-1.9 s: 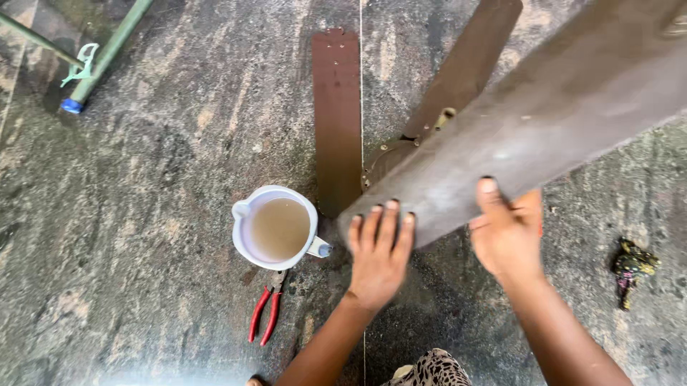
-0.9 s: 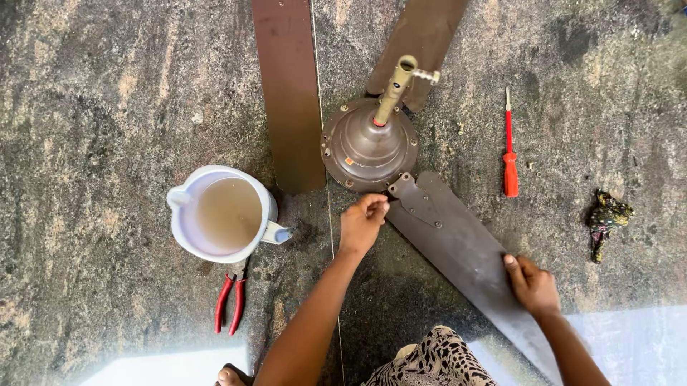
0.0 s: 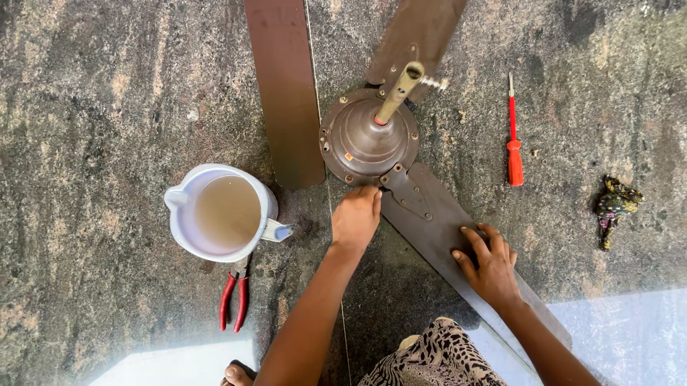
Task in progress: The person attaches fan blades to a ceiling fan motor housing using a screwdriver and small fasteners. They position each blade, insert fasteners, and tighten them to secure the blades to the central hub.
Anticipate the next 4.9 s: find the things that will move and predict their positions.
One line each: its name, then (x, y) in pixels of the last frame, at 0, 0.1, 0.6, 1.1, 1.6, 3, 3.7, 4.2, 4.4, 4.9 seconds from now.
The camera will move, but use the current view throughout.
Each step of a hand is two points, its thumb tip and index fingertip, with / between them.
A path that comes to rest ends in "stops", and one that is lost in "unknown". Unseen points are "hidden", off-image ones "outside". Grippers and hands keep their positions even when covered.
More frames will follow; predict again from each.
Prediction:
brown fan blade: (472, 253) (471, 254) (468, 260) (490, 256) (491, 254) (510, 242) stops
left hand: (378, 195)/(375, 190) (378, 187)/(374, 176) (389, 199)/(386, 150) (376, 182)/(385, 154) (375, 184)/(384, 154) (377, 183)/(389, 154) (396, 195)/(408, 167) (407, 197)/(421, 169) (413, 204)/(429, 176) (421, 203)/(438, 176)
right hand: (455, 256)/(465, 230) (454, 256)/(464, 230) (464, 248)/(469, 226) (478, 220)/(476, 204) (477, 218)/(475, 204) (468, 150)/(468, 143) (471, 131)/(469, 125) (474, 151)/(467, 148) stops

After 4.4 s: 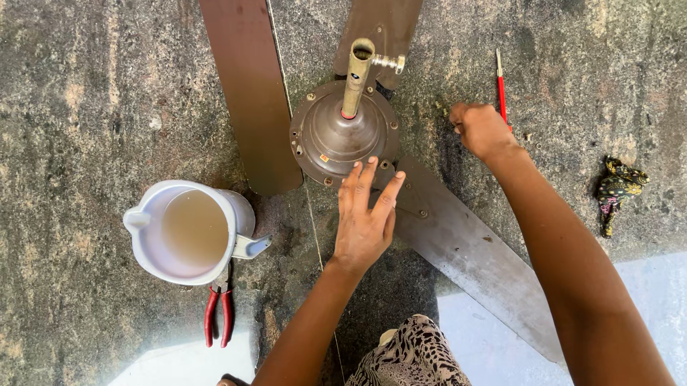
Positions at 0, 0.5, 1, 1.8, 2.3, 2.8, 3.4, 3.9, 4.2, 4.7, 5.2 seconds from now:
small brass screw: hidden hidden (425, 193) (400, 219) (395, 211) (399, 208) (401, 206) (391, 169) (387, 169) hidden hidden
left hand: (389, 203)/(401, 174) (398, 201)/(411, 173) (419, 187)/(422, 177) (396, 223)/(396, 199) (391, 214)/(388, 192) (393, 214)/(389, 190) (395, 218)/(390, 189) (387, 191)/(321, 141) stops
right hand: (464, 128)/(455, 121) (461, 128)/(454, 125) (430, 193)/(421, 184) (407, 222)/(399, 217) (406, 214)/(396, 209) (407, 212)/(404, 208) (408, 213)/(403, 204) (397, 169)/(395, 166) (392, 170)/(391, 167) (403, 180)/(386, 174) (397, 169)/(388, 166)

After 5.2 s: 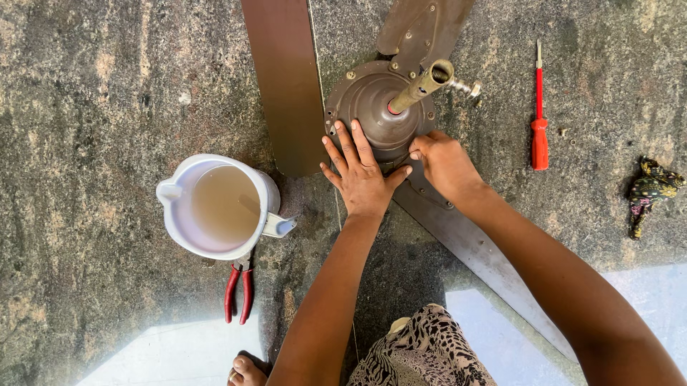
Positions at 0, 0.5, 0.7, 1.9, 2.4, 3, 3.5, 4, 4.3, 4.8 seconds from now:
small brass screw: hidden hidden hidden (480, 107) (480, 107) (480, 107) (480, 107) (480, 107) (488, 111) (469, 139)
right hand: (425, 154)/(416, 150) (427, 164)/(409, 150) (432, 164)/(412, 150) (424, 163)/(421, 156) (424, 159)/(418, 152) (414, 165)/(428, 159) (506, 106)/(503, 101) (482, 119)/(485, 102) (490, 117)/(487, 111) (584, 145)/(589, 138)

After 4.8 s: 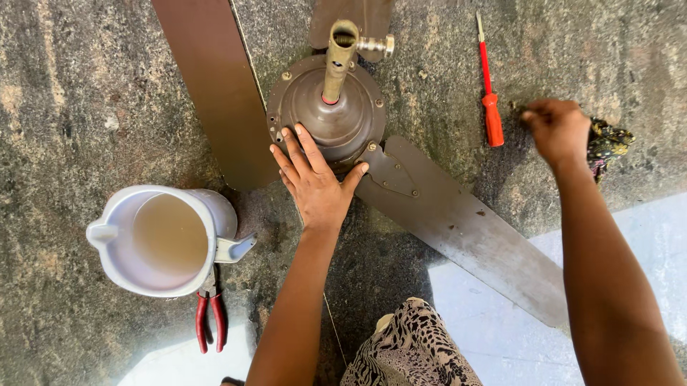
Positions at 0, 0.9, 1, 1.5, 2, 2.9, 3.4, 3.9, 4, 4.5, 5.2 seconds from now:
small brass screw: (416, 125) (380, 196) (377, 201) (375, 211) (375, 204) (372, 187) (358, 164) (354, 163) (354, 163) (353, 165) (350, 167)
left hand: (368, 165)/(296, 126) (375, 199)/(380, 193) (369, 202)/(376, 200) (375, 216)/(375, 205) (372, 208)/(372, 198) (369, 200)/(355, 166) (340, 170)/(284, 124) (340, 174)/(287, 125) (340, 174)/(286, 125) (340, 175)/(287, 125) (363, 187)/(289, 133)
right hand: (532, 112)/(536, 104) (389, 199)/(384, 191) (385, 207)/(380, 197) (383, 217)/(381, 205) (383, 211)/(381, 202) (377, 193)/(376, 185) (368, 170)/(366, 163) (366, 161)/(364, 157) (363, 161)/(364, 157) (368, 161)/(365, 160) (364, 168)/(357, 163)

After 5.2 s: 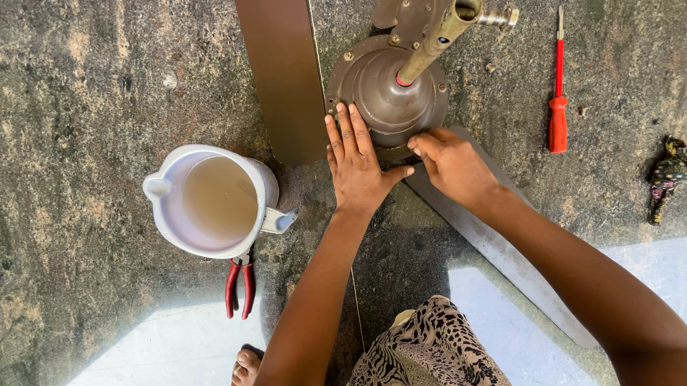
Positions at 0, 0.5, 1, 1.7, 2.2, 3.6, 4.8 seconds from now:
fan motor housing with downrod: (386, 94) (389, 92) (387, 91) (392, 91) (400, 85) (395, 91) (390, 92)
red screwdriver: (559, 88) (559, 88) (559, 88) (559, 88) (559, 88) (517, 112) (522, 190)
left hand: (414, 173)/(350, 105) (420, 174)/(352, 105) (421, 171)/(353, 107) (422, 170)/(355, 106) (412, 111)/(350, 53) (442, 162)/(429, 125) (435, 139)/(390, 107)
right hand: (421, 153)/(414, 147) (423, 154)/(417, 145) (411, 144)/(432, 143) (422, 148)/(442, 149) (512, 147)/(515, 136) (492, 152)/(498, 137) (541, 223)/(537, 199)

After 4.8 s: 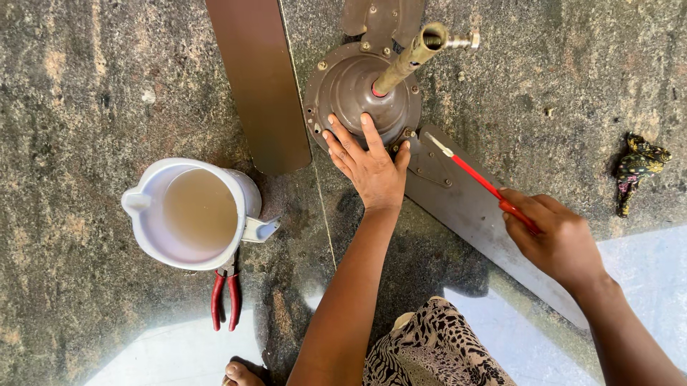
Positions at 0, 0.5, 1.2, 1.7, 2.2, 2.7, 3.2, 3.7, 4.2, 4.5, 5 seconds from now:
red screwdriver: (488, 187) (485, 183) (484, 180) (478, 179) (480, 172) (479, 171) (481, 172) (482, 159) (469, 130) (475, 128) (473, 135)
right hand: (508, 217)/(503, 194) (504, 208)/(498, 188) (507, 206)/(499, 187) (501, 204)/(494, 184) (504, 199)/(497, 177) (507, 200)/(499, 176) (508, 199)/(502, 179) (516, 179)/(507, 168) (503, 142)/(512, 126) (507, 143)/(520, 128) (506, 147)/(517, 137)

